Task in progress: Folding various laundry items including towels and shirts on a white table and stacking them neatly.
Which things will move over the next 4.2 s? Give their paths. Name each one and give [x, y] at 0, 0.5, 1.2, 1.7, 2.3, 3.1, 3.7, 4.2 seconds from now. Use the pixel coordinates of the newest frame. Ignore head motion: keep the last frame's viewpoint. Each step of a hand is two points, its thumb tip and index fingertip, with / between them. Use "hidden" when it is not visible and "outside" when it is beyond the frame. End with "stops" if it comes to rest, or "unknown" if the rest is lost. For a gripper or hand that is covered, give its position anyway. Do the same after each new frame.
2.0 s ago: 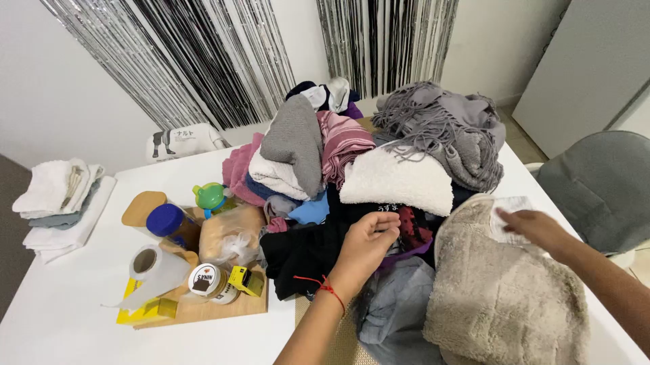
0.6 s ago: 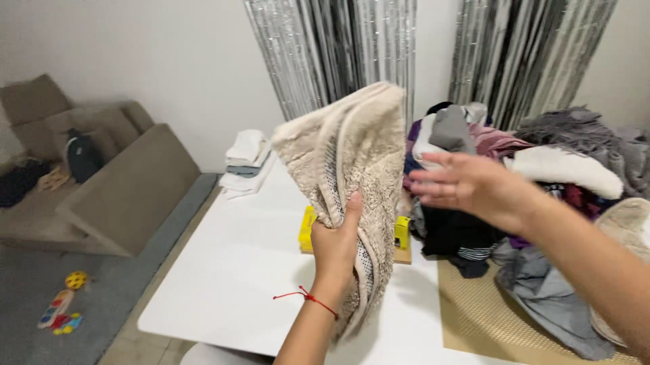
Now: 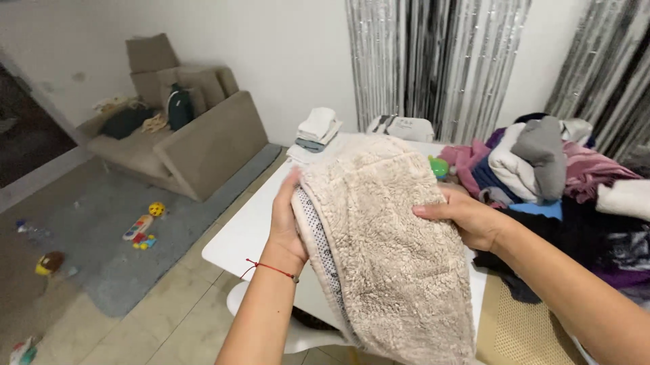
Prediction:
beige fluffy mat with dotted backing: [386, 248] [310, 210] [261, 231] [282, 234] [301, 252] [337, 135] [352, 137] [351, 135]
left hand: [299, 166]/[329, 165] [259, 199]/[269, 192] [197, 220]/[209, 220] [280, 245]/[281, 222] [284, 249]/[264, 253] [290, 146]/[285, 149] [320, 146]/[320, 147] [341, 102]/[348, 104]
right hand: [412, 212]/[402, 196] [386, 258]/[378, 252] [330, 215]/[346, 202] [293, 194]/[290, 209] [324, 245]/[325, 255] [339, 131]/[342, 137] [349, 146]/[352, 155] [351, 104]/[349, 103]

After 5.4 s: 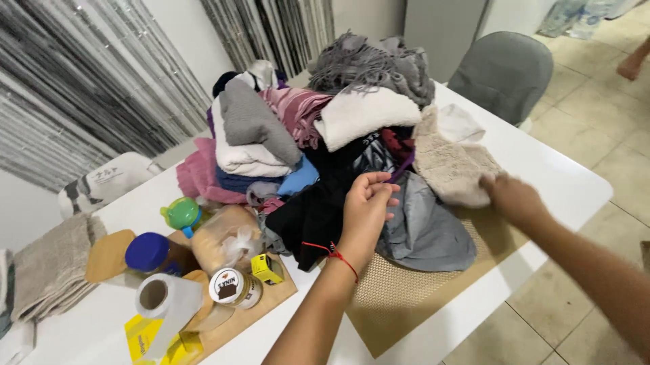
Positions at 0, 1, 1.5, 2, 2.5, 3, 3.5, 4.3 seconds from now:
beige fluffy mat: [452, 162] outside outside outside outside outside outside [47, 246]
left hand: [386, 190]/[389, 179] [243, 340]/[258, 311] outside outside outside outside outside [21, 273]/[14, 264]
right hand: [489, 192]/[487, 187] [351, 328]/[321, 257] outside outside outside/[285, 360] outside outside [120, 237]/[131, 222]

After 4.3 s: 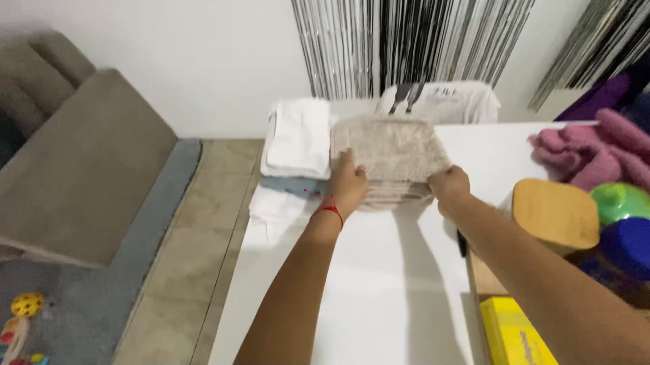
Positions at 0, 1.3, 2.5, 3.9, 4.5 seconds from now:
beige fluffy mat: [388, 150] hidden hidden [411, 149] [411, 149]
left hand: [363, 164]/[351, 148] outside unknown
right hand: [433, 179]/[444, 169] outside outside unknown

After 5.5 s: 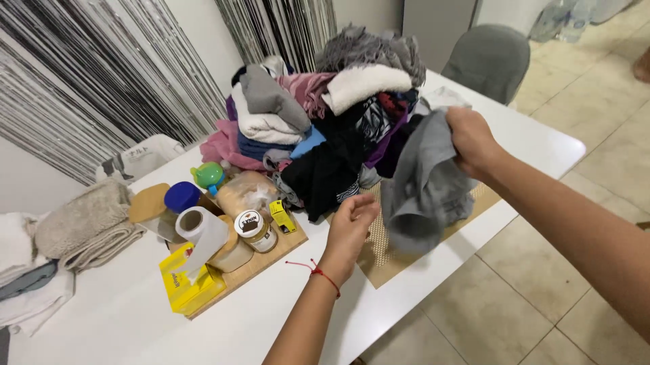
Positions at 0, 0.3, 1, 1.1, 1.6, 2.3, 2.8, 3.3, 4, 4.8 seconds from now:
gray t-shirt: [427, 182] [396, 211] outside outside outside outside outside outside outside outside
left hand: [377, 207]/[372, 197] [411, 229]/[362, 192] outside outside outside outside outside outside outside outside
right hand: [445, 115]/[436, 120] [378, 104]/[376, 111] unknown

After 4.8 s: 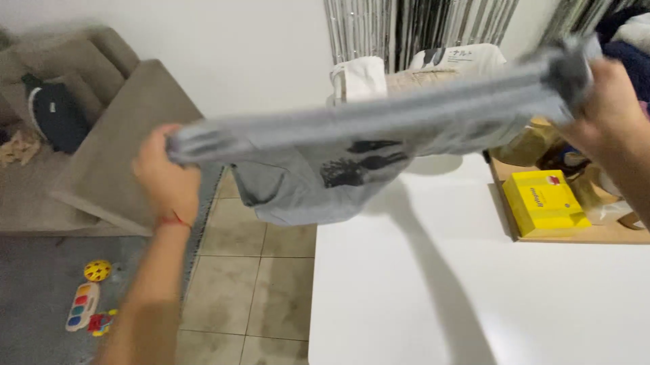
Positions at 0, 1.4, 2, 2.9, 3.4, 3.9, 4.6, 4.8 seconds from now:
gray t-shirt: [355, 147] [406, 252] [404, 276] [464, 286] [438, 273] [436, 292] [452, 295] [465, 294]
left hand: [181, 147]/[179, 130] [284, 295]/[283, 315] [272, 344]/[274, 334] [460, 280]/[449, 250] [484, 280]/[481, 241] [507, 289]/[502, 251] [316, 284]/[279, 295] [301, 303]/[303, 300]
right hand: [566, 56]/[553, 50] [472, 291]/[462, 267] [475, 343]/[472, 299] [531, 256]/[596, 248] [520, 242]/[597, 249] [522, 237]/[600, 243] [525, 329]/[523, 285] [556, 329]/[554, 292]

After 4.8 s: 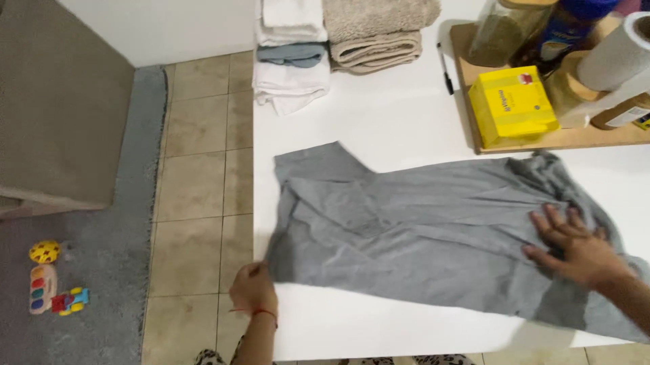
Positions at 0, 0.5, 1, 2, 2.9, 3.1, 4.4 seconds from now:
gray t-shirt: [437, 233] [448, 234] [442, 242] [437, 251] [453, 231] [452, 241] [425, 257]
left hand: [262, 267]/[264, 263] [299, 255]/[283, 271] [265, 323]/[252, 304] [249, 287]/[257, 277] [289, 130]/[285, 128] [290, 154]/[283, 143] [303, 293]/[277, 287]
right hand: [530, 255]/[531, 216] [507, 262]/[503, 234] [570, 233]/[567, 228] [524, 220]/[504, 195] [617, 151]/[635, 151] [644, 171]/outside [565, 213]/[571, 211]

